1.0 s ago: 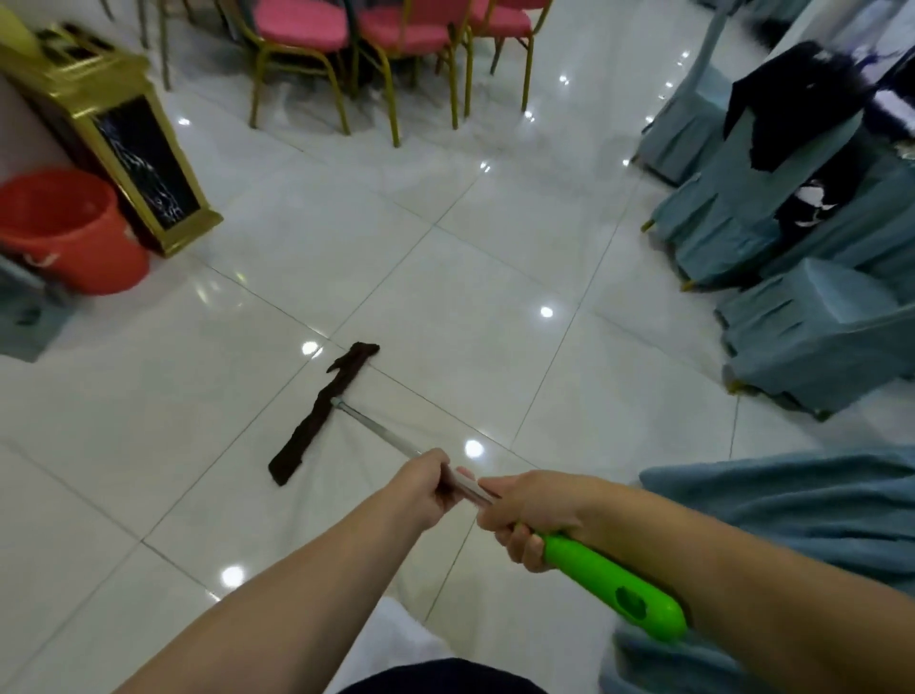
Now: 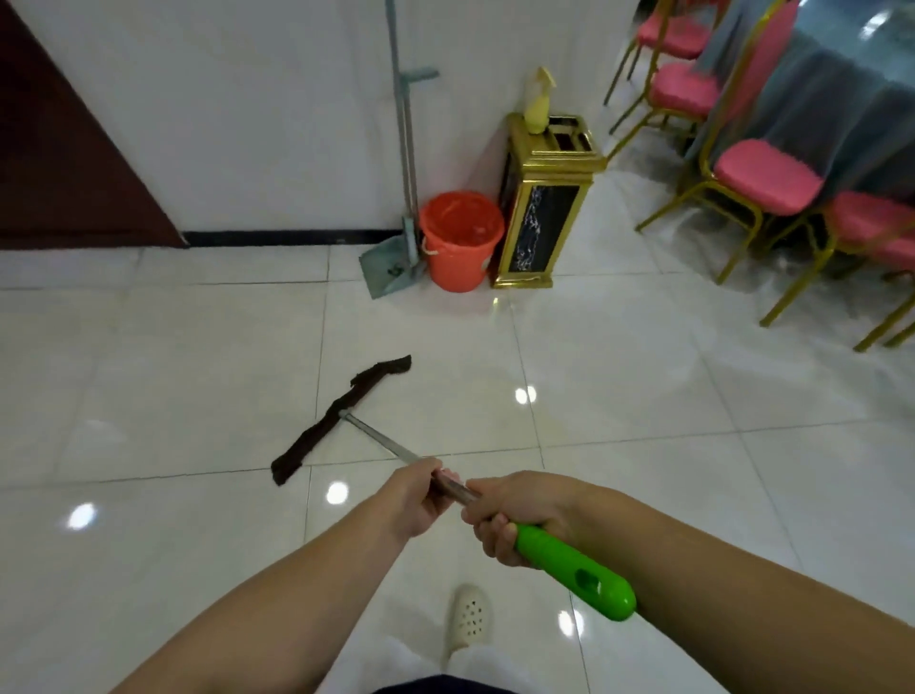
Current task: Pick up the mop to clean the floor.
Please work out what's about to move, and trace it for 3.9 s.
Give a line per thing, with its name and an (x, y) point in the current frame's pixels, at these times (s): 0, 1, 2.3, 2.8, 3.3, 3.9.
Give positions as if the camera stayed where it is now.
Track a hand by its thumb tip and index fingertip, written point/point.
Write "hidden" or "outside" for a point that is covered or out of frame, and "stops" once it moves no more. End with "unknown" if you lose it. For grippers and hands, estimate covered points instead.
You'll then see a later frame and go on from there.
mop with green handle grip: (422, 467) (145, 256) (71, 48) outside outside outside
left hand: (441, 468)/(443, 470) (181, 271)/(173, 271) (111, 86)/(111, 76) (57, 9)/(60, 12) outside outside
right hand: (470, 524)/(458, 504) (138, 252)/(129, 243) (69, 15)/outside outside outside outside

